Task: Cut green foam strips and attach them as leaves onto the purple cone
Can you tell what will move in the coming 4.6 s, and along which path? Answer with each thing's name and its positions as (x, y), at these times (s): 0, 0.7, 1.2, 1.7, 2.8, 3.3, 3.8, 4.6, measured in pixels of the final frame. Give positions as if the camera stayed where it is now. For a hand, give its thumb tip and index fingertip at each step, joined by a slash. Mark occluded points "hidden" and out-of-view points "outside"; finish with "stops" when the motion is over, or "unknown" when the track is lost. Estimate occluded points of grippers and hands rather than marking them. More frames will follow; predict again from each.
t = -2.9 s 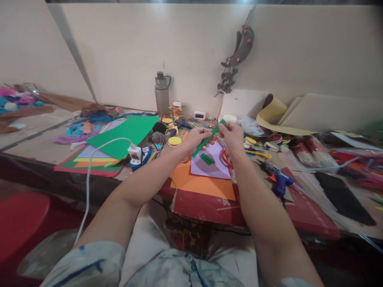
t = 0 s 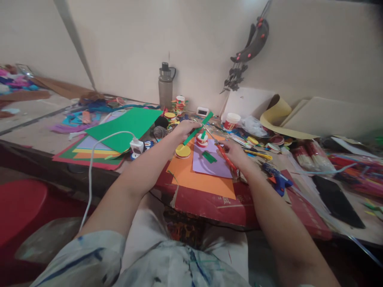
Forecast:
long green foam strip: (198, 128) (200, 131) (199, 133) (196, 136) (193, 131) (192, 130) (193, 132) (200, 137)
left hand: (201, 125)/(202, 127) (203, 129)/(204, 130) (202, 131)/(203, 133) (201, 134)/(203, 134) (199, 120)/(199, 120) (198, 119)/(199, 120) (199, 120)/(198, 121) (208, 125)/(205, 126)
right hand: (218, 151)/(215, 144) (216, 152)/(214, 151) (216, 152)/(213, 152) (215, 155)/(212, 156) (226, 152)/(228, 150) (217, 132)/(217, 130) (208, 134)/(208, 131) (212, 127)/(216, 128)

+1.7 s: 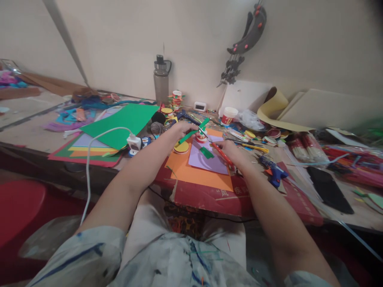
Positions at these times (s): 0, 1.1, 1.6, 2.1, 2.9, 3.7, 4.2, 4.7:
long green foam strip: (193, 132) (190, 127) (190, 125) (190, 127) (197, 133) (204, 136) (210, 130) (210, 127)
red-handled scissors: (215, 146) (224, 148) (224, 151) stops
left hand: (198, 129)/(200, 130) (196, 115)/(196, 115) (195, 114)/(195, 115) (196, 115)/(195, 116) (205, 120)/(202, 121) (210, 123)/(206, 125) (213, 126)/(212, 128) (212, 126)/(212, 127)
right hand: (213, 150)/(210, 151) (223, 147)/(226, 144) (214, 127)/(214, 125) (205, 129)/(206, 126) (209, 122)/(213, 122) (211, 124)/(212, 123) (221, 119)/(223, 120) (219, 118)/(221, 116)

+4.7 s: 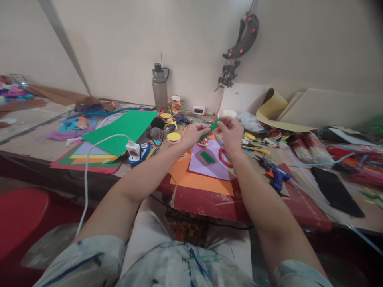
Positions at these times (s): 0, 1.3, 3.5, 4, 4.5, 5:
long green foam strip: (209, 131) (208, 132) (199, 117) (203, 121) (204, 125) (204, 128)
red-handled scissors: (223, 155) (223, 155) (219, 144) (218, 145) stops
left hand: (210, 129)/(210, 131) (209, 131)/(206, 131) (197, 120)/(196, 120) (201, 123)/(200, 125) (202, 127)/(202, 129) (203, 129)/(202, 130)
right hand: (217, 122)/(219, 120) (217, 122)/(220, 122) (216, 146)/(214, 138) (215, 149)/(213, 147) (215, 151)/(212, 150) (215, 153)/(211, 153)

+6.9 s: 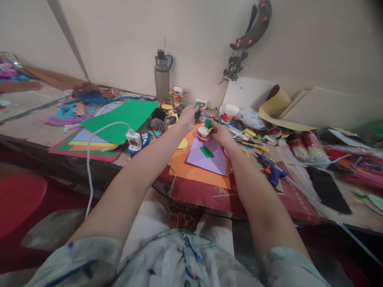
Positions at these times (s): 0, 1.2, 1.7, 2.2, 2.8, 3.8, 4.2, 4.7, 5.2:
long green foam strip: (197, 112) (199, 119) (200, 121) (205, 121) (194, 114) (198, 116) (199, 115) (197, 114) (207, 124)
stack of short green foam strips: (206, 151) (206, 151) (206, 151) (206, 151) (208, 151) (206, 144) (204, 144) (206, 147) (211, 123)
short green foam piece: hidden (211, 135) (215, 132) (210, 123) hidden hidden hidden hidden hidden
left hand: (199, 107)/(202, 107) (200, 119)/(204, 118) (202, 123)/(205, 119) (209, 117)/(210, 122) (196, 114)/(200, 116) (200, 117)/(203, 119) (200, 117)/(204, 119) (199, 115)/(202, 117) (213, 123)/(216, 121)

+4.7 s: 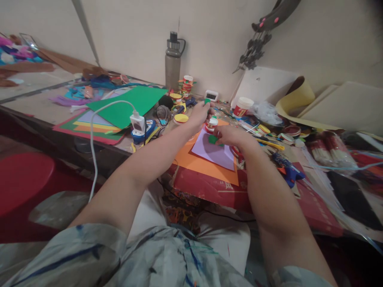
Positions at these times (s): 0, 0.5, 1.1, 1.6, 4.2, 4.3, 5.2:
long green foam strip: (207, 102) (218, 114) (215, 113) (219, 113) (218, 109) (217, 110) (201, 101)
stack of short green foam strips: (213, 139) (223, 111) (215, 113) (219, 114) (217, 109) (216, 110) (201, 101)
left hand: (209, 104)/(212, 106) (224, 113)/(227, 111) (220, 112)/(221, 113) (222, 118)/(226, 113) (218, 104)/(222, 103) (221, 103)/(224, 103) (208, 100)/(208, 103)
right hand: (218, 144)/(215, 141) (214, 116)/(226, 114) (217, 123)/(220, 109) (212, 123)/(216, 106) (217, 105)/(225, 108) (216, 107)/(224, 109) (242, 129)/(241, 129)

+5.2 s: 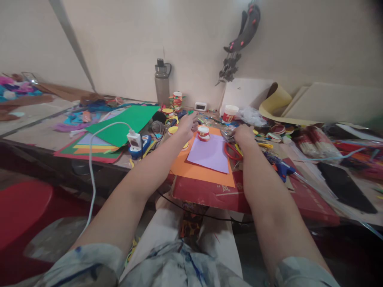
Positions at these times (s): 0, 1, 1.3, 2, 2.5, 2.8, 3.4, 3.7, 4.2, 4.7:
long green foam strip: (191, 114) (189, 114) (188, 113) (191, 113) (191, 113) (190, 112) (193, 114) (201, 115) (205, 121) (210, 125)
stack of short green foam strips: (191, 114) (189, 114) (188, 113) (191, 113) (191, 113) (190, 112) (193, 114) (201, 115) (205, 121) (210, 125)
thin whitish paper strip: hidden (232, 118) (187, 195) hidden hidden hidden hidden hidden hidden hidden
left hand: (197, 112)/(197, 115) (193, 114)/(196, 115) (194, 114)/(195, 113) (198, 113)/(199, 114) (197, 114)/(200, 116) (196, 114)/(199, 115) (200, 116)/(199, 116) (207, 117)/(206, 118) (210, 125)/(211, 126) (214, 127)/(218, 126)
right hand: (233, 134)/(232, 134) (235, 118)/(232, 118) (206, 175)/(201, 172) (241, 162)/(237, 166) (237, 166)/(236, 167) (235, 166)/(230, 168) (192, 264)/(192, 282) (214, 116)/(209, 110) (205, 137)/(205, 117) (208, 137)/(207, 120)

